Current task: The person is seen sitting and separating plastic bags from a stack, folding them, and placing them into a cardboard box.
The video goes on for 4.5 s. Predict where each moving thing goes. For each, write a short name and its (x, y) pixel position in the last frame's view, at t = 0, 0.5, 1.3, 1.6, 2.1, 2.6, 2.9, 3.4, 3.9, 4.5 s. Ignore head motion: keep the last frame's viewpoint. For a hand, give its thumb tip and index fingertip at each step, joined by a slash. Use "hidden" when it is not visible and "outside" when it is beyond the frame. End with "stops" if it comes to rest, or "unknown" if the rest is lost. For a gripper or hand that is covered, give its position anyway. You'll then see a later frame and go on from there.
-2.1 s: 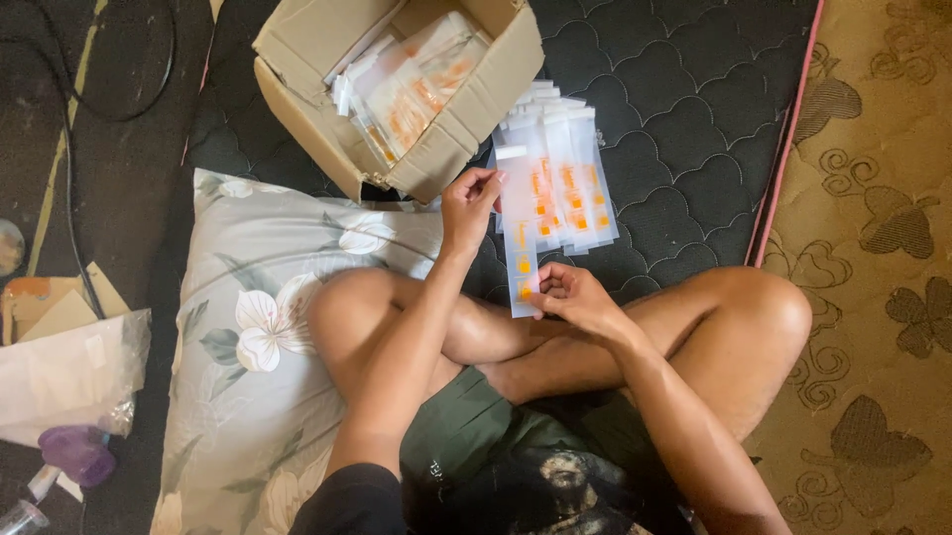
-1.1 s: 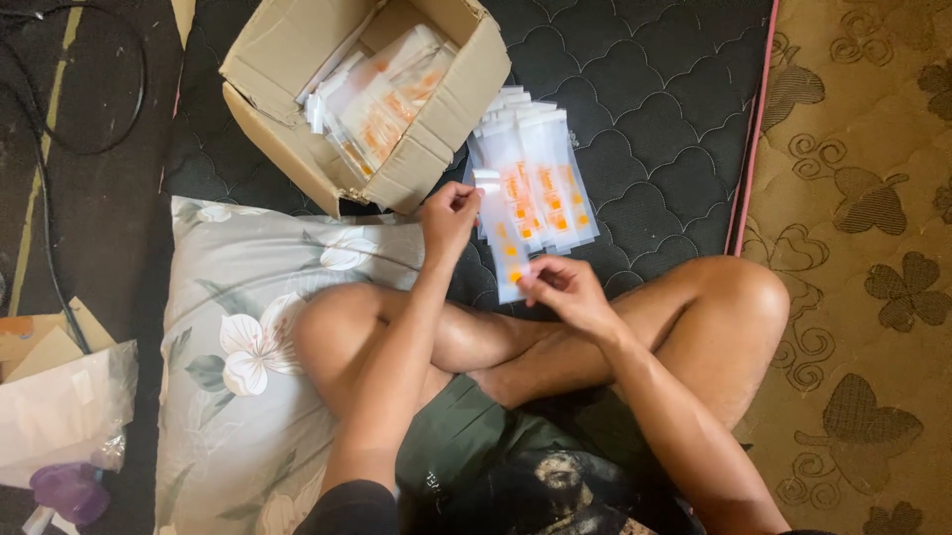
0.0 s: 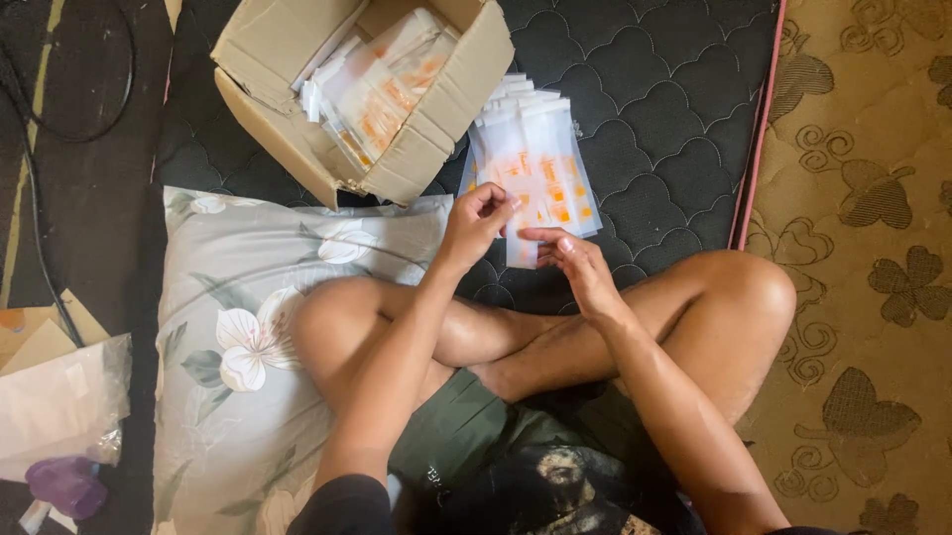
clear plastic bag with orange print: (522, 226) (500, 245) (499, 245) (499, 245) (504, 200) (591, 229) (592, 210) (559, 197) (560, 197) (576, 213)
left hand: (517, 203)/(513, 210) (486, 179)/(486, 185) (489, 180)/(488, 181) (489, 179)/(488, 180) (456, 170)/(455, 174) (549, 239)/(545, 230) (520, 204)/(521, 208) (478, 192)/(482, 198) (476, 187)/(489, 187) (496, 222)/(494, 230)
right hand: (567, 239)/(529, 232) (523, 268)/(501, 286) (509, 289)/(499, 302) (510, 289)/(499, 303) (551, 238)/(564, 230) (546, 235)/(555, 236) (587, 214)/(584, 217) (615, 206)/(619, 209) (618, 207)/(622, 208) (633, 205)/(634, 207)

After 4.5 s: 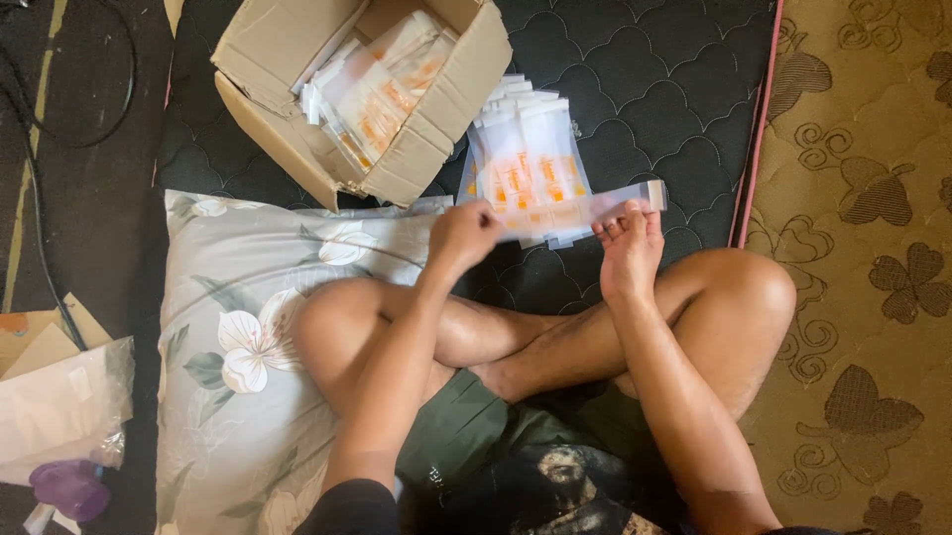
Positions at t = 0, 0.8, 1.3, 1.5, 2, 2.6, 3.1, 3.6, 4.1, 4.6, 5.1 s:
clear plastic bag with orange print: (574, 213) (530, 245) (503, 234) (499, 232) (500, 232) (509, 190) (593, 219) (560, 208) (553, 202) stops
left hand: (495, 223)/(493, 230) (513, 198)/(514, 199) (485, 180)/(483, 179) (479, 181)/(478, 178) (481, 178)/(479, 179) (458, 174)/(453, 172) (554, 238)/(551, 237) (500, 213)/(500, 217) (482, 207)/(486, 215) (492, 202)/(493, 207) (488, 203)/(487, 202)
right hand: (631, 204)/(632, 206) (535, 244)/(536, 241) (505, 299)/(508, 295) (504, 307)/(508, 305) (503, 305)/(506, 303) (572, 222)/(570, 221) (558, 227)/(561, 230) (610, 208)/(616, 209) (626, 203)/(623, 203) (635, 203)/(635, 202) (635, 202)/(636, 200)

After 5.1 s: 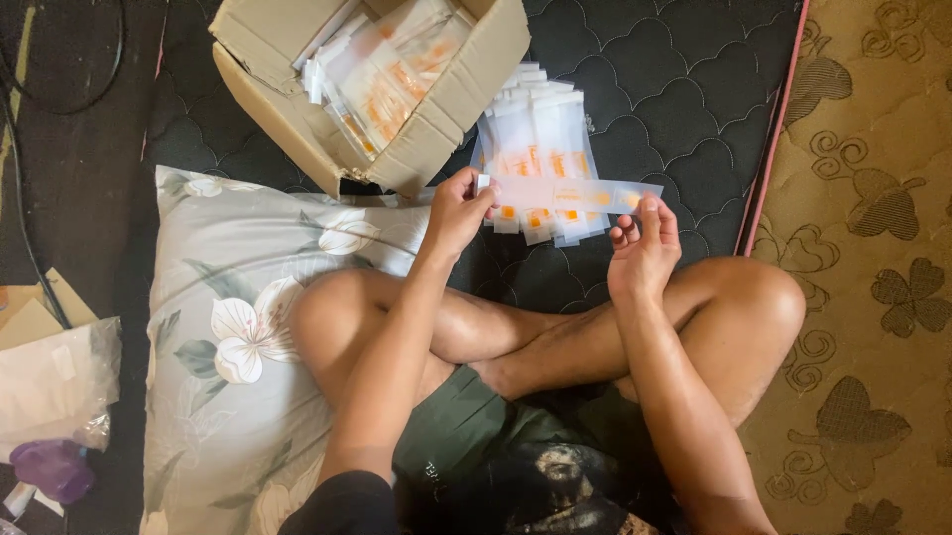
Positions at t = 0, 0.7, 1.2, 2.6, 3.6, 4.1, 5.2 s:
clear plastic bag with orange print: (570, 195) (573, 206) (557, 242) (504, 219) (544, 241) (551, 227) (502, 221)
left hand: (499, 197)/(498, 195) (501, 218)/(499, 219) (552, 230)/(553, 218) (475, 158)/(475, 159) (521, 245)/(510, 245) (532, 218)/(534, 208) (482, 174)/(484, 170)
right hand: (651, 203)/(651, 201) (652, 203)/(653, 201) (582, 217)/(586, 207) (527, 288)/(528, 282) (576, 247)/(575, 243) (614, 224)/(559, 221) (523, 282)/(510, 296)

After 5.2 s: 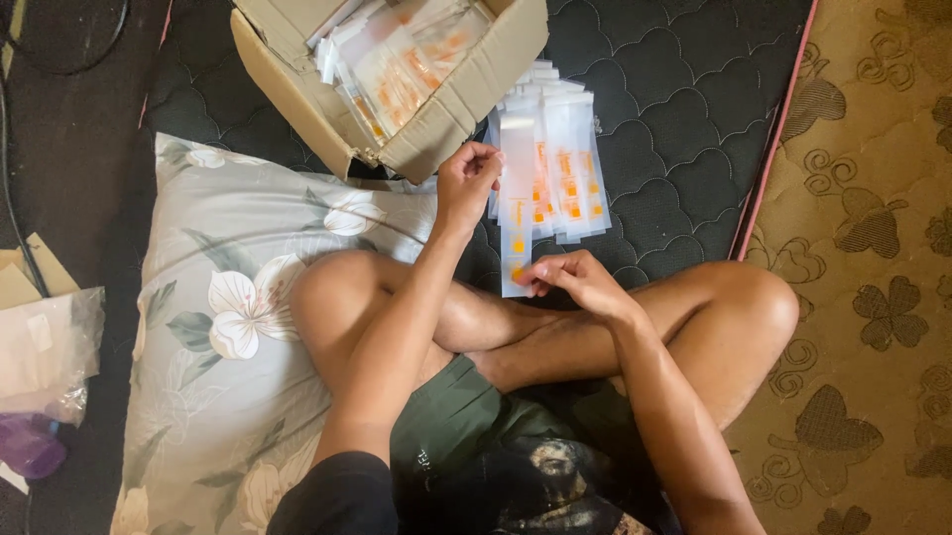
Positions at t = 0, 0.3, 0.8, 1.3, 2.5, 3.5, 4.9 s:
clear plastic bag with orange print: (516, 207) (516, 206) (517, 205) (530, 170) hidden hidden hidden
clear plastic bag with orange print: hidden hidden hidden hidden hidden (397, 53) (575, 221)
left hand: (499, 159)/(501, 156) (498, 159)/(500, 157) (495, 160)/(495, 157) (514, 142)/(508, 145) (412, 119)/(409, 112) (414, 167)/(409, 172) (532, 187)/(524, 192)
right hand: (534, 267)/(519, 281) (535, 268)/(522, 284) (535, 252)/(529, 274) (536, 244)/(542, 225) (458, 160)/(455, 127) (416, 95)/(420, 65) (564, 215)/(566, 210)

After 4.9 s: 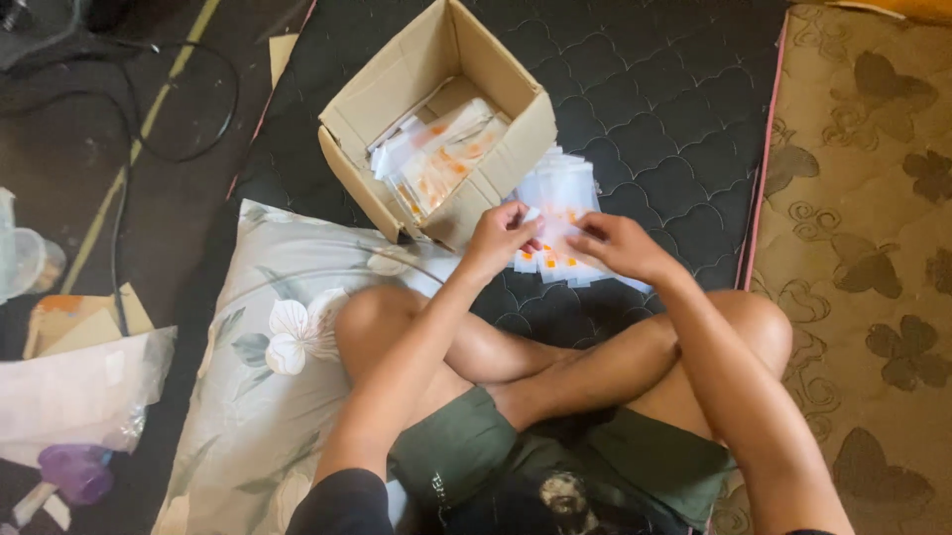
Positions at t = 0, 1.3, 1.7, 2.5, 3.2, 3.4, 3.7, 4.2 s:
clear plastic bag with orange print: (580, 247) (578, 205) (571, 206) (588, 220) (591, 234) (576, 247) (548, 227) (549, 222)
left hand: (542, 221)/(536, 226) (512, 193)/(511, 200) (510, 198)/(510, 204) (528, 247)/(524, 243) (590, 189)/(590, 190) (576, 181)/(576, 178) (538, 170)/(538, 169) (540, 163)/(542, 165)
right hand: (569, 240)/(572, 238) (637, 211)/(637, 209) (636, 206)/(628, 203) (637, 199)/(636, 197) (589, 228)/(595, 217) (570, 255)/(572, 246) (550, 284)/(561, 281) (548, 277)/(561, 279)

